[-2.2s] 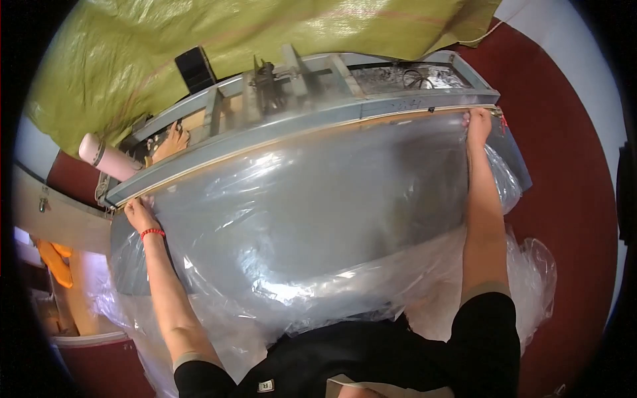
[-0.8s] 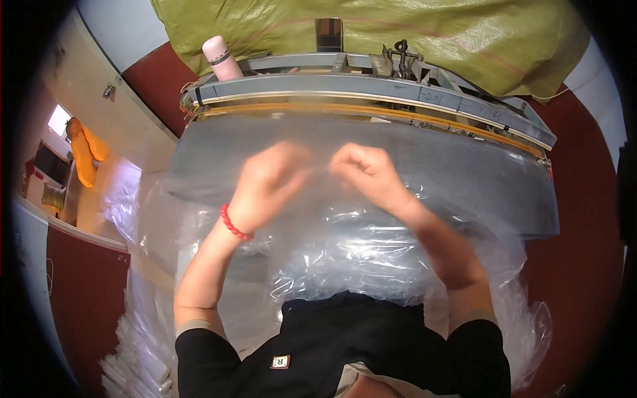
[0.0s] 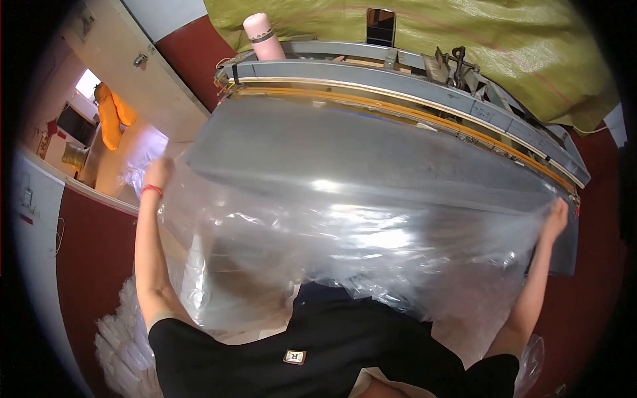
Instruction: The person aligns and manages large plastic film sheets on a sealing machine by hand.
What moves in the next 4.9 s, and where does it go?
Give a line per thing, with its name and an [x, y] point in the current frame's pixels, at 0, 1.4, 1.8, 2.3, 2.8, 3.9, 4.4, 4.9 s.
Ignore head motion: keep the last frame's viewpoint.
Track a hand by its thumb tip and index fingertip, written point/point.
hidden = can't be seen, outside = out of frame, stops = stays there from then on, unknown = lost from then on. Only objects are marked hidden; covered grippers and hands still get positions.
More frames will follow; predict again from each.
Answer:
large clear plastic film sheet: [353, 239] [462, 254] [447, 244] [368, 228] [379, 224] [395, 224] [420, 207] [421, 199]
left hand: [169, 165]/[167, 166] [529, 267]/[526, 261] [423, 309]/[433, 310] [228, 173]/[230, 151] [174, 137]/[179, 128] [316, 124]/[315, 117] [268, 95]/[271, 101] [260, 92]/[260, 99]
right hand: [560, 200]/[557, 199] [572, 232]/[569, 238] [571, 231]/[569, 237] [572, 230]/[571, 236] [572, 231]/[572, 236] [597, 266]/[593, 262] [569, 197]/[566, 199] [567, 189]/[567, 192]

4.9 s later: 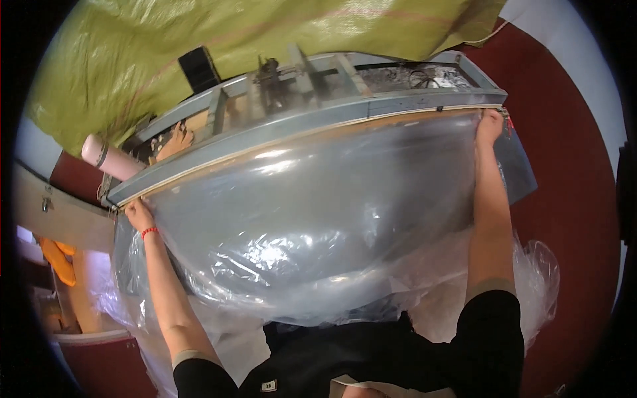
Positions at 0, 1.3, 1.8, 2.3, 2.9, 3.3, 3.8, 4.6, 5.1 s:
large clear plastic film sheet: [318, 224] [328, 257] [326, 252] [320, 255] [310, 270] [308, 263] [306, 261] [307, 236] [302, 246]
left hand: [138, 195]/[142, 200] [192, 316]/[213, 308] [230, 299]/[228, 276] [173, 255]/[168, 243] [212, 246]/[210, 245] [174, 214]/[174, 215] [177, 208]/[170, 208] [144, 188]/[148, 194] [140, 208]/[141, 209]
right hand: [486, 109]/[487, 112] [497, 161]/[501, 165] [497, 160]/[501, 165] [498, 161]/[502, 166] [498, 162]/[503, 166] [499, 161]/[503, 166] [503, 160]/[506, 165] [462, 105]/[462, 110] [466, 106]/[465, 110]

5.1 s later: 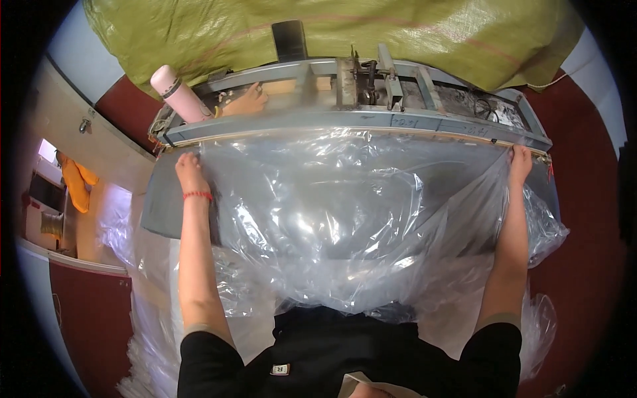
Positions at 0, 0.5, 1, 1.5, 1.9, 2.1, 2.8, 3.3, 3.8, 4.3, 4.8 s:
large clear plastic film sheet: [348, 229] [335, 252] [307, 262] [305, 260] [314, 272] [265, 247] [291, 230] [311, 215] [222, 260] [144, 312] [189, 293]
left hand: [193, 153]/[193, 154] [230, 186]/[230, 185] [317, 226]/[318, 209] [252, 232]/[252, 222] [180, 258]/[181, 257] [90, 166]/[86, 164] [174, 175]/[161, 166] [135, 231]/[135, 225] [150, 294]/[151, 293] [154, 316]/[144, 313] [161, 273]/[161, 262]
right hand: [516, 145]/[514, 149] [503, 285]/[508, 290] [357, 189]/[362, 168] [344, 130]/[339, 134] [513, 158]/[508, 160] [500, 164]/[495, 167] [542, 191]/[545, 194] [554, 177]/[559, 178] [488, 134]/[489, 127] [211, 311]/[193, 292] [236, 197]/[229, 161]

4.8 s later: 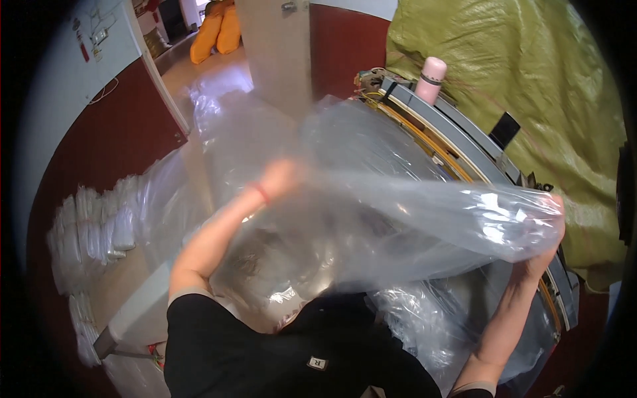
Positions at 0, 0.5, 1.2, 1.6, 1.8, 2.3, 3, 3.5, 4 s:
large clear plastic film sheet: [358, 219] [403, 206] [452, 309] [452, 314] [450, 312] [458, 311] [475, 333] [477, 331] [453, 283]
left hand: [297, 173]/[308, 166] [238, 237]/[250, 225] [484, 262]/[485, 256] [435, 291]/[453, 300] [451, 289]/[461, 291] [501, 271]/[499, 270] [465, 260]/[463, 265] [451, 254]/[449, 256] [369, 107]/[373, 102]
right hand: [530, 211]/[535, 195] [545, 247]/[545, 239] [484, 351]/[486, 348] [486, 341]/[487, 341] [487, 343]/[488, 344] [491, 316]/[516, 299] [533, 329]/[531, 332] [538, 348]/[537, 355] [543, 350]/[542, 354]

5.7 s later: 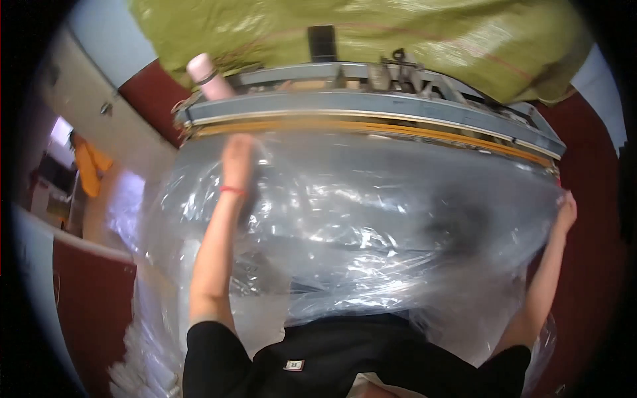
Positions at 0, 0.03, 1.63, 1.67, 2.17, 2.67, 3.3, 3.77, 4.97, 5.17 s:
large clear plastic film sheet: [363, 229] [365, 228] [330, 230] [333, 231] [362, 234] [361, 243] [351, 238] [354, 237] [374, 226] [374, 218]
left hand: [250, 141]/[250, 143] [244, 141]/[246, 141] [218, 180]/[214, 177] [227, 187]/[222, 180] [248, 182]/[241, 163] [268, 246]/[266, 225] [240, 255]/[248, 258] [258, 200]/[253, 180] [224, 135]/[226, 139] [220, 128]/[222, 133]
right hand: [567, 192]/[563, 192] [563, 188]/[561, 188] [441, 162]/[445, 165] [459, 164]/[462, 167] [535, 199]/[538, 204] [536, 198]/[539, 203] [536, 198]/[539, 204] [536, 198]/[540, 204] [540, 174]/[539, 176] [527, 154]/[527, 158]

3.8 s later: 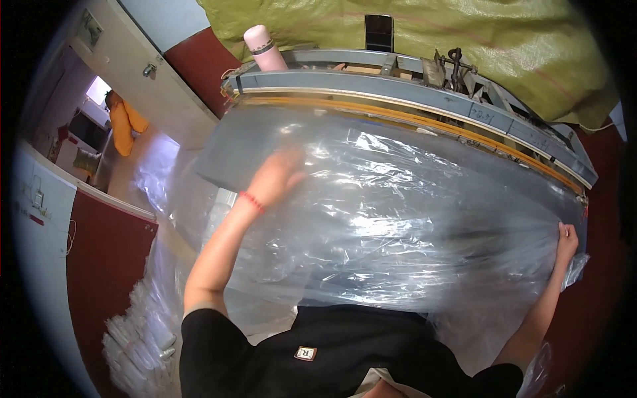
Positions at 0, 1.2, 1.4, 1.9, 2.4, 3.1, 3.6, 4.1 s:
large clear plastic film sheet: [383, 229] [408, 219] [409, 211] [422, 214] [440, 242] [375, 228] [368, 229] [379, 227]
left hand: [299, 174]/[297, 154] [272, 107]/[273, 111] [268, 100]/[269, 106] [254, 103]/[260, 105] [223, 158]/[222, 152] [214, 220]/[217, 216] [309, 150]/[320, 139] [398, 140]/[392, 135]
right hand: [563, 224]/[565, 231] [570, 201]/[569, 203] [562, 177]/[560, 182] [567, 183]/[568, 185] [572, 280]/[573, 291] [496, 155]/[495, 126] [415, 157]/[422, 146] [429, 141]/[430, 140]

